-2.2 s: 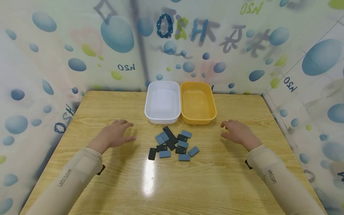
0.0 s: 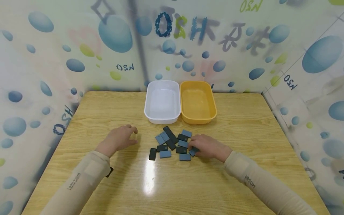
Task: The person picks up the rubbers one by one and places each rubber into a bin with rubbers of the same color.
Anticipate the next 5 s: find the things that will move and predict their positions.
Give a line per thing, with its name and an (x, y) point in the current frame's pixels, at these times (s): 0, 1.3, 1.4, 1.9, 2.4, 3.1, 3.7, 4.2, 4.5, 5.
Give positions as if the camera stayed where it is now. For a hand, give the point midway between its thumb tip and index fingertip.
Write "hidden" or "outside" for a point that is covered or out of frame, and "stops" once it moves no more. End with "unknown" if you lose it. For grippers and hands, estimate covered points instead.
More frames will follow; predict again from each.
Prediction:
blue rubber: (193, 152) (196, 138) (196, 135) (195, 123) (194, 111) (188, 108) (187, 109) stops
left hand: (133, 138) (134, 139) (134, 139) (136, 138) (139, 139) (142, 138) (143, 138) (143, 138) (143, 138) (146, 138)
right hand: (190, 153) (192, 139) (192, 136) (191, 125) (191, 113) (185, 109) (185, 111) (184, 112) (184, 112) (191, 106)

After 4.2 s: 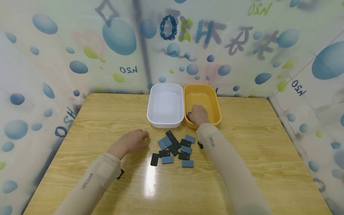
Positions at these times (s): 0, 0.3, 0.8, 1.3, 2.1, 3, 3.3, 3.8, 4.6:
black rubber: (155, 159) (155, 159) (155, 159) (155, 159) (155, 159) (155, 157) (155, 155) (153, 153) (154, 150)
left hand: (145, 142) (145, 142) (148, 143) (152, 143) (155, 153) (154, 159) (154, 158) (153, 157) (154, 153)
right hand: (188, 116) (187, 116) (195, 110) (200, 118) (201, 134) (200, 143) stops

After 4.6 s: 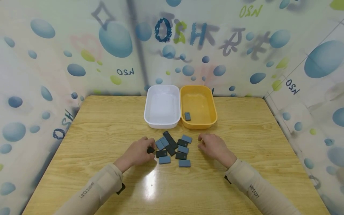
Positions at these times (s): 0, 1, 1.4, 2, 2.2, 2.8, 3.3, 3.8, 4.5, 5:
black rubber: (150, 150) (152, 140) (154, 127) (154, 113) (154, 111) (158, 108) (159, 111) hidden hidden hidden
left hand: (151, 153) (152, 142) (154, 129) (153, 115) (153, 112) (155, 109) (155, 113) (156, 114) (155, 112) (154, 110)

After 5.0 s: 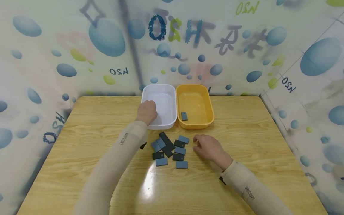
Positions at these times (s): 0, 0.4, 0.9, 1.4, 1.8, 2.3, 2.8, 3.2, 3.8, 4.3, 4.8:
left hand: (150, 111) (149, 112) (148, 122) (147, 137) (146, 142) (146, 145) stops
right hand: (191, 145) (191, 146) (190, 146) (191, 146) (190, 146) (186, 144) (181, 141) (179, 141) (179, 140) (179, 140) (181, 138)

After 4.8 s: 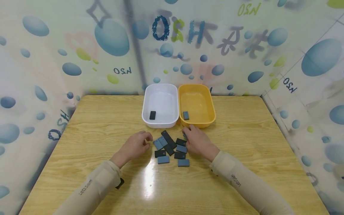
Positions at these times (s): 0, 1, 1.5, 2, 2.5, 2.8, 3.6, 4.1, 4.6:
blue rubber: (185, 135) (192, 127) (196, 115) (194, 111) (192, 112) (193, 112) stops
right hand: (183, 137) (189, 128) (193, 116) (190, 111) (190, 112) (190, 112) (189, 113) (190, 109) (192, 111)

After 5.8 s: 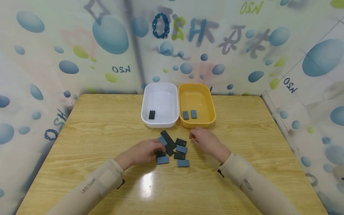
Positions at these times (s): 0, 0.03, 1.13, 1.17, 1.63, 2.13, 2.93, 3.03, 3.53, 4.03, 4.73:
black rubber: (161, 154) (161, 154) (160, 154) (160, 154) (160, 155) (159, 155) (159, 155) (159, 155) (158, 151) (158, 145) (157, 133)
left hand: (157, 154) (157, 154) (158, 155) (158, 155) (158, 157) (159, 157) (158, 158) (157, 158) (158, 154) (158, 148) (158, 135)

